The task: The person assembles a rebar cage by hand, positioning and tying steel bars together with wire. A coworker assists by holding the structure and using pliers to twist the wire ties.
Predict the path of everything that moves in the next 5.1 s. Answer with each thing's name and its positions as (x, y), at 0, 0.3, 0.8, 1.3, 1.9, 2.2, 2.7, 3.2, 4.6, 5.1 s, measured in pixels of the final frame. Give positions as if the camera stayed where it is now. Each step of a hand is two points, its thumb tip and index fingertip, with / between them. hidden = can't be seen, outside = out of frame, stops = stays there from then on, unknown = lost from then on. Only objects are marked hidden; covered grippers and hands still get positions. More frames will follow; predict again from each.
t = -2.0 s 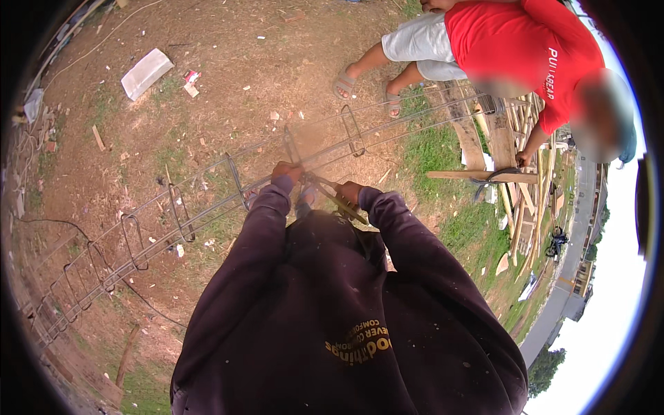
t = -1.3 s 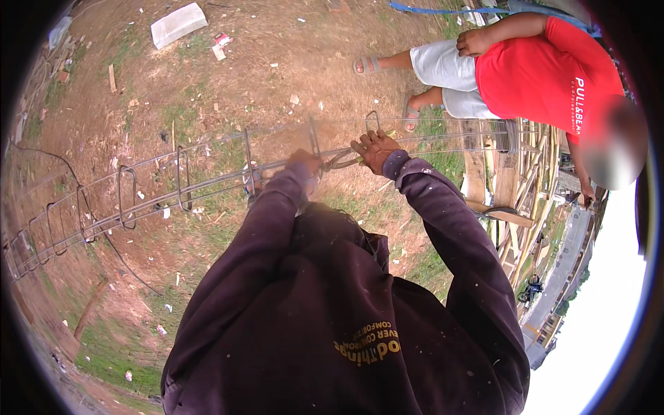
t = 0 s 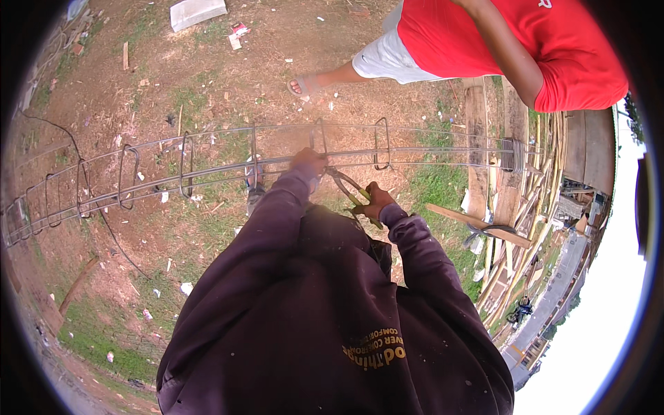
yellow-handled pliers: (350, 187) (352, 183) (351, 185) (342, 187) (331, 184) (330, 187) (347, 194) (344, 204) (308, 194) (306, 157)
long rebar cage: (280, 151) (280, 151) (280, 151) (280, 151) (280, 151) (280, 151) (280, 151) (280, 151) (280, 151) (194, 168)
left hand: (330, 159)/(317, 163) (331, 155)/(321, 162) (333, 157)/(321, 162) (322, 161)/(316, 159) (314, 172)/(312, 163) (324, 180)/(317, 182) (318, 177)/(312, 176) (307, 174)/(307, 175) (295, 278)/(293, 279) (255, 291)/(258, 291)
right hand: (355, 210)/(368, 197) (360, 199)/(369, 191) (358, 203)/(369, 191) (347, 209)/(357, 195) (338, 208)/(343, 191) (334, 202)/(330, 195) (350, 212)/(343, 203) (343, 223)/(338, 211) (304, 201)/(299, 196) (315, 149)/(305, 140)

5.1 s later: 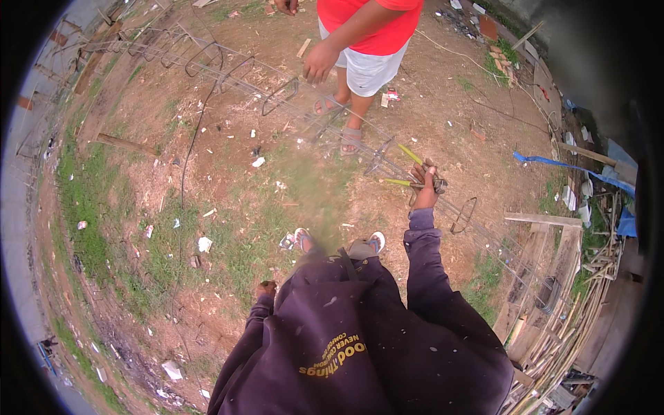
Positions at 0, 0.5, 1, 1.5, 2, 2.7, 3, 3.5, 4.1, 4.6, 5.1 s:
yellow-handled pliers: (419, 174) (428, 154) (431, 140) stops
long rebar cage: (337, 133) (344, 112) (327, 96) (354, 125) (338, 108) (359, 104) (360, 114) (357, 113) (359, 118) (357, 112) (361, 119)
thin tie wire: hidden hidden hidden hidden hidden (350, 175) (383, 179) (382, 160) (376, 152) stops
left hand: (273, 280)/(273, 285) (263, 274)/(263, 277) (312, 280)/(312, 281) (279, 260)/(279, 264) (288, 151)/(291, 152) (348, 156)/(356, 153) (375, 152)/(378, 146) (374, 152)/(373, 147) (371, 147)/(370, 141) (378, 146)/(372, 141) (377, 150)/(370, 144)
right hand: (432, 168)/(425, 162) (431, 141)/(434, 139) (433, 123)/(438, 129) (431, 135)/(438, 139) (395, 129)/(400, 131) (353, 184)/(348, 182) (386, 180)/(383, 179) (388, 162)/(385, 162) (385, 157)/(384, 156) (386, 159)/(384, 158) (399, 166)/(392, 167)

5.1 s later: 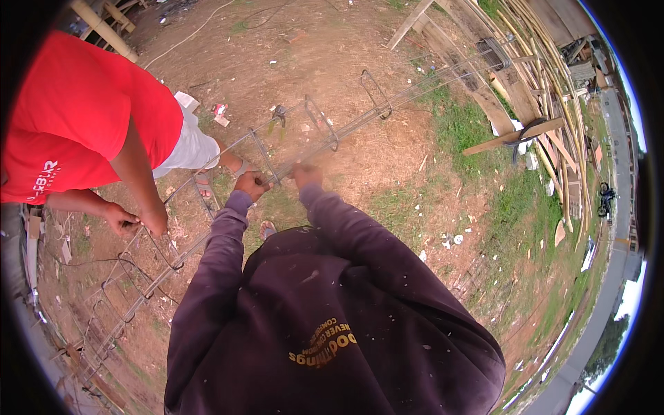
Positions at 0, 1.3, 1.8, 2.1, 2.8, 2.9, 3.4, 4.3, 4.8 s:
long rebar cage: (233, 187) (222, 216) (243, 201) (243, 205) (250, 200) (248, 198) (248, 210) stops
thin tie wire: (276, 181) (302, 178) (296, 196) (293, 207) (294, 194) (294, 194) (297, 199) (304, 200) (306, 200)
left hand: (271, 183)/(261, 186) (298, 193)/(288, 189) (276, 196)/(276, 191) (283, 198)/(281, 193) (289, 187)/(285, 196) (291, 187)/(287, 195) (296, 192)/(294, 196) (300, 198)/(298, 201) (303, 201)/(303, 201)
right hand: (295, 164)/(294, 170) (315, 163)/(311, 168) (319, 230)/(319, 232) (298, 208)/(295, 215) (295, 200)/(294, 201) (295, 200)/(294, 201) (300, 200)/(296, 208) (311, 198)/(309, 197) (309, 186)/(316, 180)

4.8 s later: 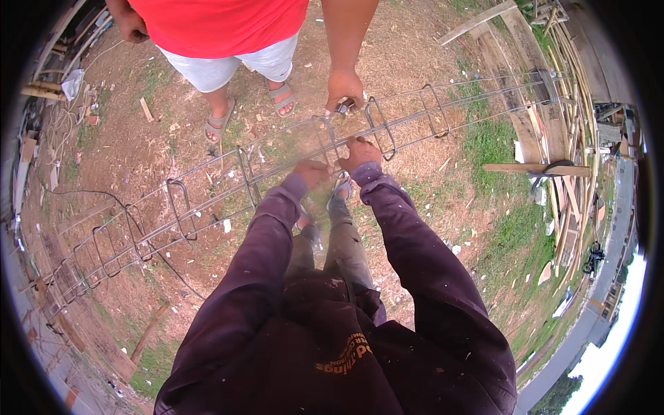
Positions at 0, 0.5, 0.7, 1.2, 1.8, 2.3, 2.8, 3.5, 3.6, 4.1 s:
long rebar cage: (280, 166) (280, 166) (280, 166) (280, 166) (280, 166) (280, 166) (295, 114) (346, 110) (342, 101) (390, 102)
thin tie wire: (336, 169) (340, 170) (337, 176) (331, 187) (341, 161) (329, 152) hidden hidden hidden hidden
left hand: (332, 169)/(330, 170) (330, 168)/(327, 173) (333, 168)/(330, 173) (328, 176)/(329, 164) (333, 165)/(328, 163) (322, 150)/(317, 148) (319, 138)/(309, 146) (305, 142)/(298, 153) (302, 140)/(294, 151) (292, 147)/(279, 155)
right hand: (344, 154)/(353, 150) (353, 182)/(350, 172) (342, 191)/(342, 189) (326, 206)/(328, 204) (349, 170)/(350, 167) (336, 153)/(333, 159) (451, 111)/(457, 105) (445, 128)/(449, 114) (453, 144)/(456, 130) (449, 157)/(438, 147)

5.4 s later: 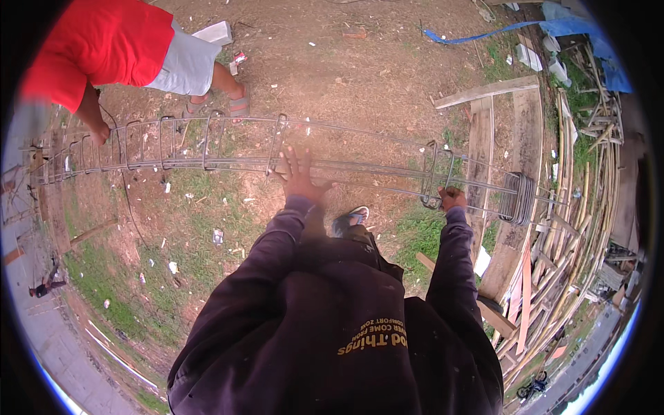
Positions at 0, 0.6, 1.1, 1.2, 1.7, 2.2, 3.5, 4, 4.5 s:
rectangular steel stirrup: (430, 173) (425, 168) (324, 153) (328, 155) (330, 158) (343, 154) stops
rectangular steel stirrup: (442, 177) (440, 172) (439, 174) (439, 174) (429, 176) (450, 177) (404, 163) (407, 169) (407, 169)
right hand: (439, 184)/(440, 190) (414, 175)/(419, 179) (339, 162)/(344, 165) (376, 161)/(384, 159) (431, 183)/(437, 182) (452, 179)/(457, 181) (406, 181)/(413, 177) (480, 315)/(483, 321) (488, 307)/(493, 312)

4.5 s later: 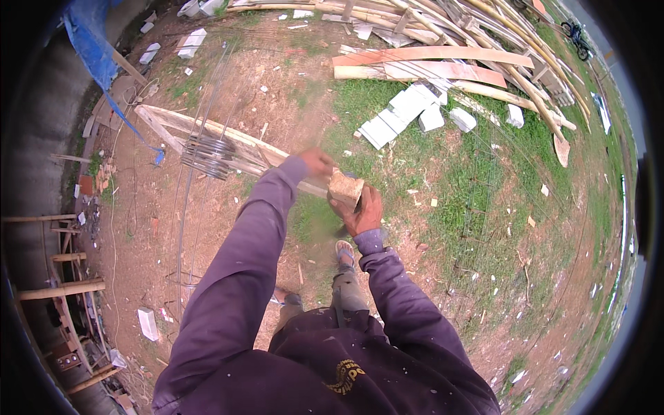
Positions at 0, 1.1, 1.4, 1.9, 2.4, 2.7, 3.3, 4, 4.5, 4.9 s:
thin tie wire strand: hidden (197, 190) (258, 330) (238, 411) (223, 399) (203, 389) (196, 406) outside (177, 394) (165, 379)
left hand: (335, 173)/(335, 170) (132, 136)/(146, 158) (262, 336)/(265, 339) outside/(242, 413) (201, 405)/(203, 395) (179, 391)/(182, 382) (182, 412)/(179, 404) outside (159, 392)/(158, 391) (134, 362)/(133, 362)
right hand: (336, 203)/(358, 185) (337, 227)/(349, 215) (232, 301)/(230, 301) (224, 408)/(232, 400) (229, 398)/(242, 394) (214, 387)/(226, 386) (195, 399)/(209, 400) (190, 394)/(197, 392) (190, 388)/(199, 388) (188, 373)/(196, 377)

